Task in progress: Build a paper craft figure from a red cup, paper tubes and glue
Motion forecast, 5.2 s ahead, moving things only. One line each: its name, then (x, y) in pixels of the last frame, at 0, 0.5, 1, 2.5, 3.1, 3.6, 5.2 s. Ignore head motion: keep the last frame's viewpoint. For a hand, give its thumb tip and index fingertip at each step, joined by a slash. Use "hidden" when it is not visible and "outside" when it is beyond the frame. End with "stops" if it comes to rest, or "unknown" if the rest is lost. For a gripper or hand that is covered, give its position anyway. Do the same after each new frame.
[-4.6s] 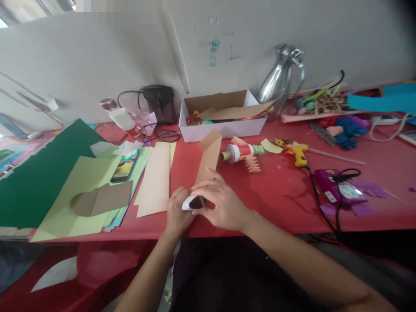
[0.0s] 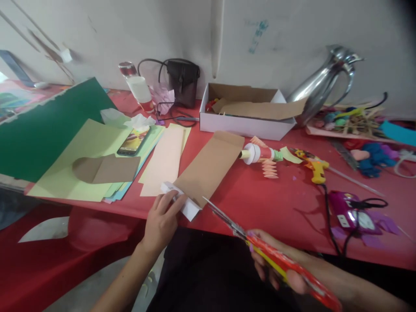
white and brown cardboard tube piece: (183, 202) (181, 207) (180, 209) (180, 207) (181, 211) (172, 209) (116, 187)
long brown cardboard sheet: (211, 166) (210, 165) (212, 163) (208, 160) (214, 159) (206, 159) (178, 150)
scissors with red and yellow handles: hidden (237, 230) hidden (224, 217) (220, 214) (210, 210) hidden
left hand: (170, 205)/(186, 197) (171, 209)/(184, 200) (168, 213)/(182, 204) (166, 213)/(183, 202) (170, 214)/(186, 207) (160, 212)/(176, 205) (117, 193)/(125, 182)

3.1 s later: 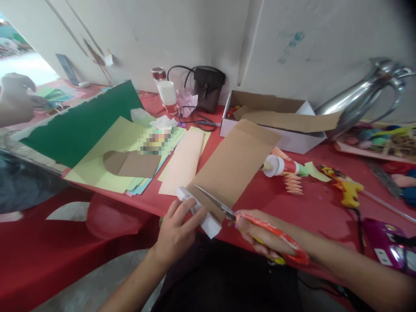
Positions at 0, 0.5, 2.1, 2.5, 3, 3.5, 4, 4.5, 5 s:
white and brown cardboard tube piece: (200, 213) (191, 210) (143, 180) (197, 203) (237, 187) (241, 183) (241, 190) (238, 184) (257, 201)
long brown cardboard sheet: (235, 165) (226, 163) (197, 152) stops
scissors with red and yellow handles: (247, 223) (236, 218) hidden (256, 210) (325, 207) (330, 201) stops
left hand: (189, 214)/(205, 210) (179, 211)/(196, 207) (143, 187)/(152, 177) (194, 204)/(199, 195) (231, 187)/(235, 182) (252, 183)/(243, 175) (260, 202)/(243, 187) (232, 198)/(238, 199) (243, 221)/(242, 215)
right hand: (229, 216)/(246, 233) (222, 208)/(228, 227) unknown

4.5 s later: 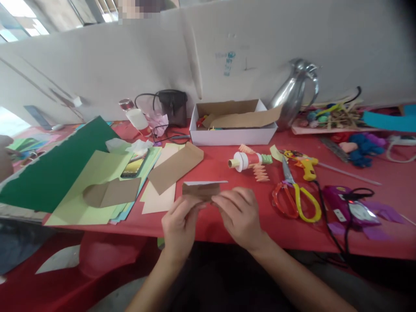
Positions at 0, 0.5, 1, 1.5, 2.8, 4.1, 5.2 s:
white and brown cardboard tube piece: (202, 191) (216, 202) (215, 196) (199, 182) (203, 173) (204, 193) (215, 209)
left hand: (199, 205)/(203, 205) (210, 222)/(207, 218) (211, 209)/(210, 208) (195, 184)/(200, 186) (198, 164)/(202, 167) (201, 178)/(206, 178) (207, 193)/(212, 196)
right hand: (221, 203)/(216, 200) (219, 228)/(219, 219) (220, 209)/(220, 207) (220, 215)/(215, 208) (212, 160)/(207, 161) (211, 179)/(206, 181) (223, 196)/(217, 197)

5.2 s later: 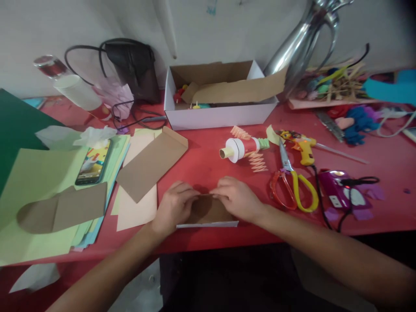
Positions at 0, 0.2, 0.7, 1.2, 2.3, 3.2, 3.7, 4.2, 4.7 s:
left hand: (196, 194)/(202, 196) (198, 195)/(201, 202) (195, 195)/(201, 200) (190, 193)/(195, 197) (190, 200)/(196, 203) (187, 201)/(197, 202) (187, 203)/(199, 203) (190, 200)/(196, 204) (189, 201)/(193, 207)
right hand: (215, 193)/(209, 195) (213, 197)/(209, 199) (211, 190)/(210, 195) (219, 190)/(220, 194) (212, 202)/(212, 198) (218, 198)/(212, 196) (216, 199)/(215, 201) (216, 199)/(215, 199) (221, 198)/(215, 201)

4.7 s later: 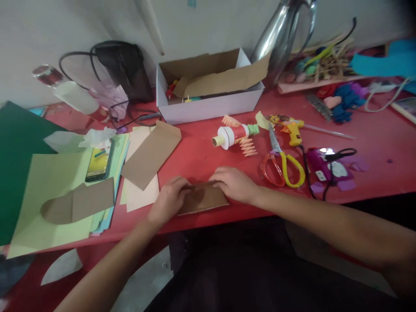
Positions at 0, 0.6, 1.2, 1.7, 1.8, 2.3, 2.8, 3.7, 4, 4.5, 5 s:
white and brown cardboard tube piece: (202, 198) (202, 192) (194, 184) (200, 186) (201, 185) (189, 175) (174, 181) (190, 171) (195, 174) (198, 172) (193, 186)
left hand: (186, 187)/(190, 192) (180, 183)/(188, 183) (188, 197)/(194, 183) (192, 199)/(196, 188) (193, 202)/(197, 190) (173, 187)/(175, 187) (167, 190)/(163, 189) (174, 180)/(174, 179) (180, 177)/(179, 177) (191, 183)/(173, 167) (205, 185)/(201, 184)
right hand: (215, 182)/(210, 185) (221, 185)/(215, 179) (209, 176)/(210, 174) (214, 179)/(206, 174) (213, 179)/(207, 175) (209, 175)/(208, 166) (181, 196)/(188, 182) (199, 171)/(197, 172) (200, 174)/(198, 174) (199, 177)/(195, 176) (198, 193)/(195, 187)

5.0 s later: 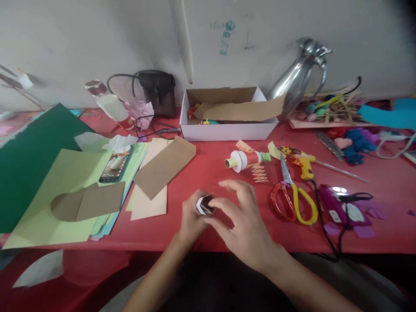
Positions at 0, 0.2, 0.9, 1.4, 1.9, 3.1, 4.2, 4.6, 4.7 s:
white and brown cardboard tube piece: (205, 205) (205, 208) (206, 212) (208, 217) (217, 211) (177, 163) (159, 149) stops
red cup craft figure: (247, 159) (247, 159) (247, 159) (247, 159) (247, 159) (247, 159) (216, 149) stops
left hand: (215, 206)/(212, 204) (219, 207)/(211, 210) (224, 221)/(216, 211) (227, 224)/(216, 223) (220, 209)/(215, 212) (197, 169)/(190, 168) (176, 149)/(169, 151) (178, 151)/(170, 153) (178, 152)/(171, 153)
right hand: (211, 214)/(209, 207) (208, 217)/(208, 216) (210, 214)/(206, 219) (206, 231)/(202, 207) (213, 227)/(225, 213) (241, 175)/(242, 165) (210, 158)/(214, 154) stops

